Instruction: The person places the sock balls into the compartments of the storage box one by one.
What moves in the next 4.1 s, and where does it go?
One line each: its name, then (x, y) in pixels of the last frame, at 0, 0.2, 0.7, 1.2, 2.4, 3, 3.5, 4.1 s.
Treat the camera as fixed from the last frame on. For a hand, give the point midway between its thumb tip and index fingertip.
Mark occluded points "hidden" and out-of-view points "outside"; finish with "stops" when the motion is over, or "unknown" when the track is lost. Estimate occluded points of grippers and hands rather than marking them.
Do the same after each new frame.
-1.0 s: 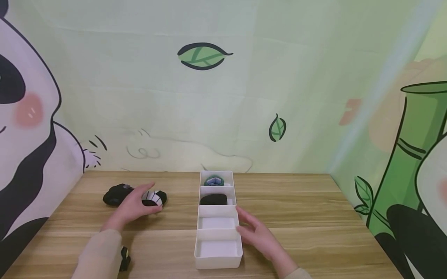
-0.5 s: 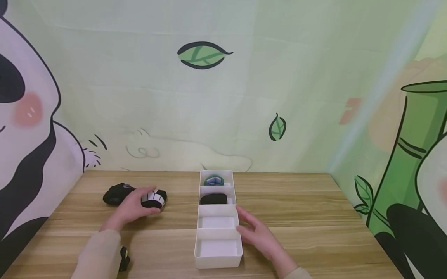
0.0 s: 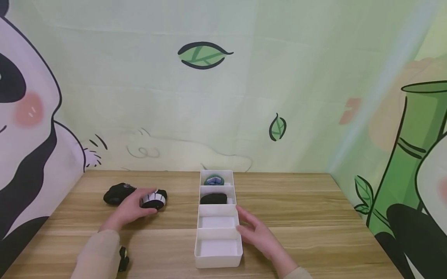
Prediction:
black-and-white striped computer mouse: (154, 199) (153, 199) (153, 200) (154, 202) (165, 203) (175, 200) (182, 198) (191, 198)
left hand: (159, 194) (159, 195) (159, 195) (160, 196) (169, 197) (178, 194) (183, 192) (191, 193)

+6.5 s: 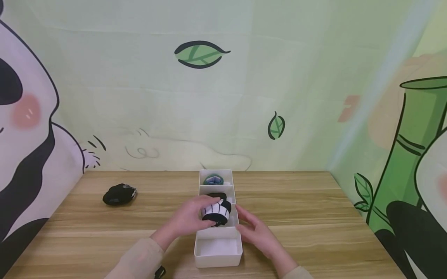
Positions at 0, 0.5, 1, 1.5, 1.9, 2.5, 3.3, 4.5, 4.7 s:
left hand: (216, 205) (217, 206) (217, 206) (217, 207) (216, 207) (213, 206) (201, 198) (171, 187) (165, 185)

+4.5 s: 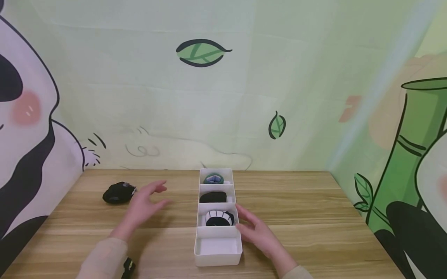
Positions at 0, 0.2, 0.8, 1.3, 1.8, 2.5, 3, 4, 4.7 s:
black computer mouse with silver trim: (119, 193) (119, 193) (119, 193) (119, 193) (119, 193) (122, 192) (123, 193) (131, 198) (139, 201)
left hand: (171, 186) (166, 184) (151, 180) (141, 179) (134, 182) (133, 185) (132, 188) (141, 192) (149, 194)

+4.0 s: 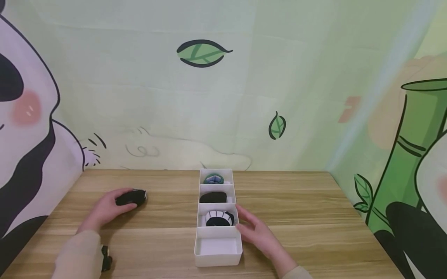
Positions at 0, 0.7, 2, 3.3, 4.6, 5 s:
black computer mouse with silver trim: (131, 198) (140, 201) (160, 200) (186, 212) (212, 229) (216, 236)
left hand: (141, 192) (149, 194) (166, 193) (191, 204) (216, 223) (219, 227)

